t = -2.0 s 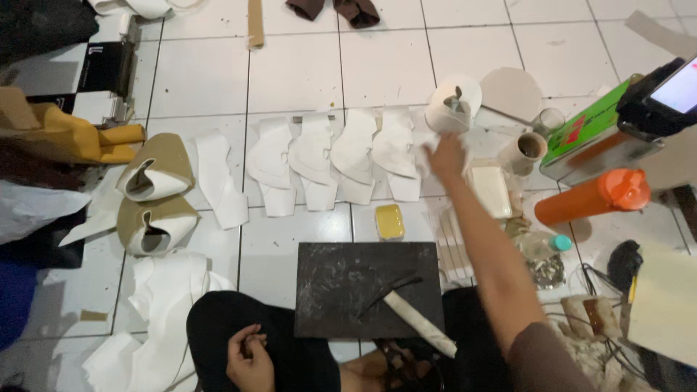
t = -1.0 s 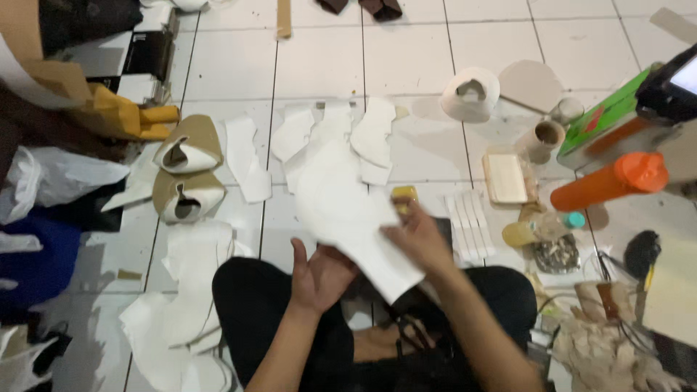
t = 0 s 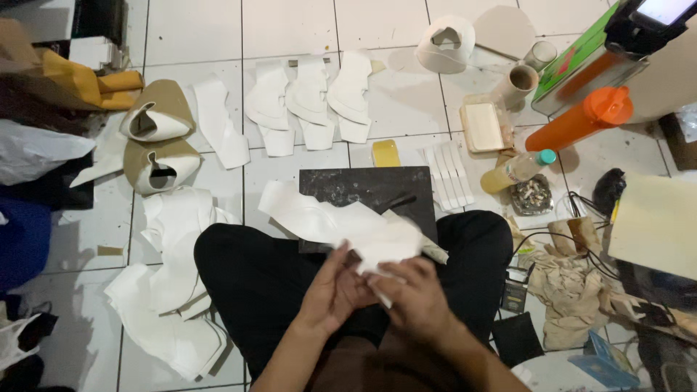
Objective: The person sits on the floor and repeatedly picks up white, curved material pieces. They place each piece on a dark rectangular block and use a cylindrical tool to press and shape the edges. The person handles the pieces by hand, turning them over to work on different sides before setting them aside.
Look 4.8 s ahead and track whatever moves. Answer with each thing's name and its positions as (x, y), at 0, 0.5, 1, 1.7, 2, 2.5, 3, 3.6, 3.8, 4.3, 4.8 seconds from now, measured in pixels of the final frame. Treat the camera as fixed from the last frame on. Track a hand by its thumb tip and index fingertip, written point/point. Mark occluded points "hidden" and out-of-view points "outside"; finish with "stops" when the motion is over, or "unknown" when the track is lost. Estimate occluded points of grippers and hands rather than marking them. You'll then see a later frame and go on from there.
white U-shaped shoe toe piece: (387, 245) (478, 238) (476, 218) (459, 230) (463, 232) (469, 232) (452, 224) (428, 233) (436, 229) (437, 215) (392, 217)
long white wavy shoe side piece: (316, 218) (309, 214) (350, 252) (376, 291) (379, 297) (382, 297) (387, 289) (388, 294) (387, 295) (383, 295) (367, 279)
left hand: (346, 246)/(369, 247) (369, 216)/(377, 198) (370, 237)/(361, 232) (389, 266)/(401, 263) (394, 271)/(404, 273) (399, 272)/(411, 272) (404, 253)/(401, 265) (398, 250)/(396, 262) (397, 250)/(397, 260) (406, 272)/(395, 270) (378, 258)/(374, 254)
right hand: (378, 291)/(372, 280) (460, 265)/(479, 241) (459, 260)/(469, 228) (425, 278)/(450, 236) (428, 280)/(455, 237) (426, 279)/(452, 240) (425, 271)/(438, 238) (419, 277)/(415, 257) (416, 279)/(417, 254) (418, 276)/(423, 253) (388, 274)/(396, 249)

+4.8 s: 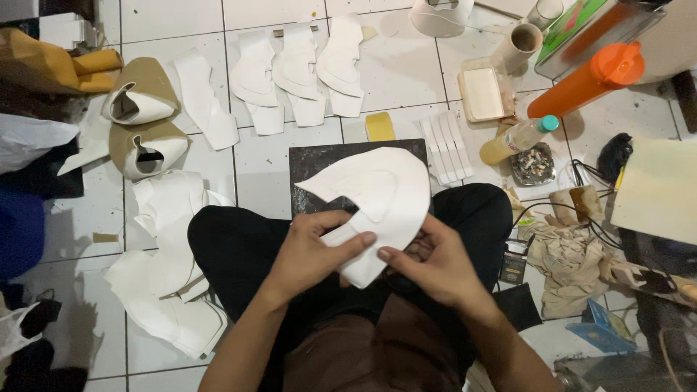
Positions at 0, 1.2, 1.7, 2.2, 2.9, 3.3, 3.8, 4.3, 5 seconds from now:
white U-shaped shoe toe piece: (383, 194) (381, 152) (381, 149) (379, 149) (371, 170) (340, 151) (387, 269) (396, 305) (413, 280)
long white wavy shoe side piece: (357, 259) (376, 211) (374, 213) (370, 216) (346, 228) (310, 215) (329, 195) (331, 232) (379, 212)
hammer with white wrapped handle: hidden (451, 209) (411, 204) (386, 185) (435, 184) (399, 199) (435, 238) stops
left hand: (367, 238)/(364, 234) (391, 190)/(365, 170) (379, 199)/(369, 190) (379, 199)/(365, 190) (354, 186)/(349, 179) (317, 200)/(325, 182) (347, 188)/(306, 178) (316, 217)/(353, 208) (335, 216)/(335, 167)
right hand: (381, 253)/(388, 227) (439, 214)/(448, 211) (417, 210)/(413, 219) (392, 189)/(396, 204) (432, 190)/(435, 190) (403, 183)/(404, 166) (393, 271)/(391, 254) (398, 292)/(388, 279) (407, 246)/(409, 245)

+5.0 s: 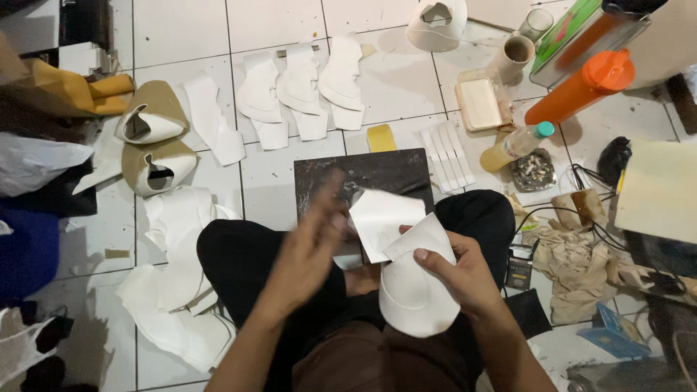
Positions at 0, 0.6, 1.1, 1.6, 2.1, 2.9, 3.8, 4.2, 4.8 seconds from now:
white U-shaped shoe toe piece: (418, 283) (406, 296) (410, 296) (406, 298) (402, 297) (392, 305) (367, 309) (302, 253) (311, 210)
long white wavy shoe side piece: (383, 218) (375, 205) (381, 207) (381, 207) (381, 206) (383, 212) (379, 225) (285, 189) (321, 163)
hammer with white wrapped handle: (436, 234) (436, 234) (436, 234) (436, 234) (436, 234) (436, 234) (436, 234) (404, 212) (378, 195)
left hand: (341, 220)/(341, 175) (370, 246)/(378, 211) (375, 257)/(386, 222) (385, 263)/(384, 214) (378, 262)/(388, 215) (387, 265)/(386, 219) (383, 267)/(374, 210) (291, 215)/(287, 182) (324, 189)/(320, 161)
right hand: (411, 250)/(413, 249) (416, 277)/(416, 271) (418, 277)/(418, 267) (415, 275)/(415, 269) (417, 275)/(418, 254) (421, 275)/(417, 278) (388, 273)/(386, 258) (392, 226)/(411, 202) (390, 206)/(390, 197)

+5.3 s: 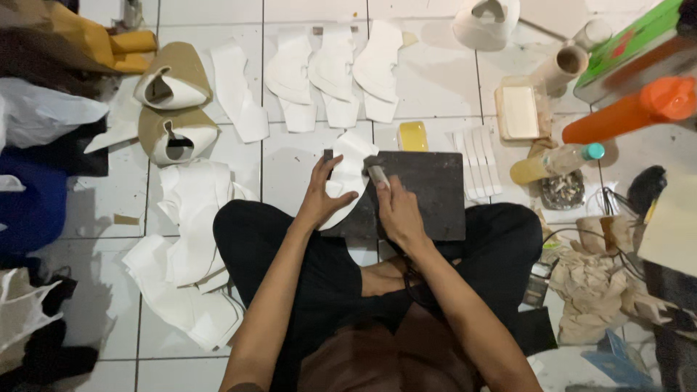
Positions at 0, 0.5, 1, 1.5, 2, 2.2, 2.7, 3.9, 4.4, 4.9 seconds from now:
white U-shaped shoe toe piece: (339, 205) (337, 208) (335, 207) (338, 204) (347, 195) (335, 201) (318, 187) (399, 193) (375, 184) (409, 176)
long white wavy shoe side piece: (352, 156) (352, 151) (353, 148) (352, 149) (352, 153) (351, 154) (326, 143) (392, 278) (394, 261) (452, 198)
hammer with white wrapped handle: (379, 179) (354, 176) (341, 172) (366, 180) (447, 198) (444, 217) (436, 221) hidden hidden (438, 232)
left hand: (360, 194)/(342, 155) (358, 197)/(337, 159) (356, 198)/(331, 161) (361, 193)/(336, 154) (353, 182)/(334, 168) (344, 172)/(322, 157) (316, 128)/(317, 126) (387, 214)/(386, 213) (388, 212)/(387, 202) (354, 170)/(392, 183)
right hand: (382, 185)/(382, 192) (360, 180)/(362, 187) (348, 178)/(354, 188) (372, 184)/(374, 196) (440, 199)/(450, 195) (436, 223)/(450, 216) (438, 225)/(454, 215) (443, 243)/(442, 225) (446, 223)/(484, 171) (472, 145)/(471, 134)

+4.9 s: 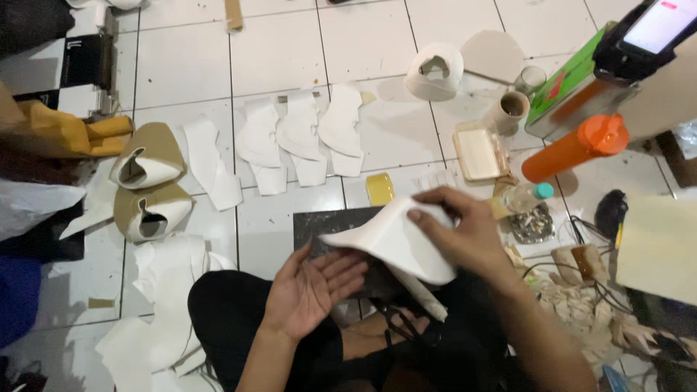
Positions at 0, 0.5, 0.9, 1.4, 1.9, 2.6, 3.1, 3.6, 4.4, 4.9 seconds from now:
white U-shaped shoe toe piece: (376, 232) (435, 65) (434, 84) stops
long white wavy shoe side piece: (421, 248) (460, 37) (437, 59) stops
white U-shaped shoe toe piece: (339, 130) (339, 130) (339, 130) (339, 130) (339, 130) (339, 130) (339, 130) (338, 126) (322, 90) (539, 154)
left hand: (309, 245)/(350, 250) (277, 286)/(284, 277) (269, 296)/(268, 288) (180, 272)/(178, 269) (196, 244)/(194, 239) (251, 174)/(237, 175) (351, 155)/(337, 130) (352, 157)/(350, 147) (310, 85)/(313, 86) (408, 146)/(416, 145)
right hand: (415, 212)/(414, 200) (430, 46)/(441, 28) (399, 177)/(394, 165) (475, 284)/(479, 264) (482, 299)/(490, 284) (488, 273)/(496, 265) (487, 269)/(492, 262) (485, 269)/(491, 262) (500, 261)/(510, 253) (504, 169)/(536, 150)

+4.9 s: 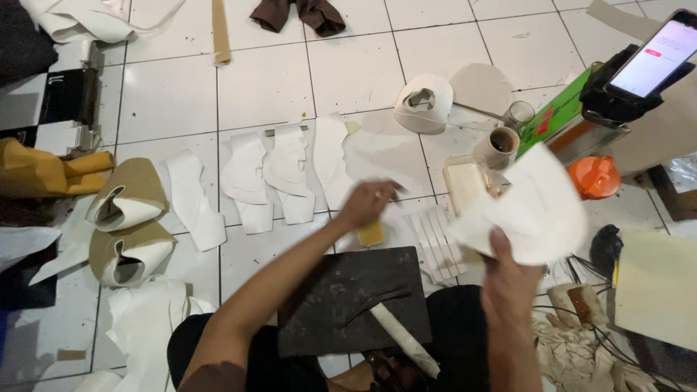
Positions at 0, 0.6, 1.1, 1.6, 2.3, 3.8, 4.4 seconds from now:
white U-shaped shoe toe piece: (528, 212) (545, 294) (423, 359) outside outside outside (377, 377)
long white wavy shoe side piece: (331, 161) (311, 153) outside outside outside outside outside
left hand: (395, 190)/(403, 188) (316, 152)/(306, 145) outside outside outside outside outside
right hand: (492, 227)/(524, 204) (544, 349)/(538, 317) outside/(432, 377) outside outside outside outside

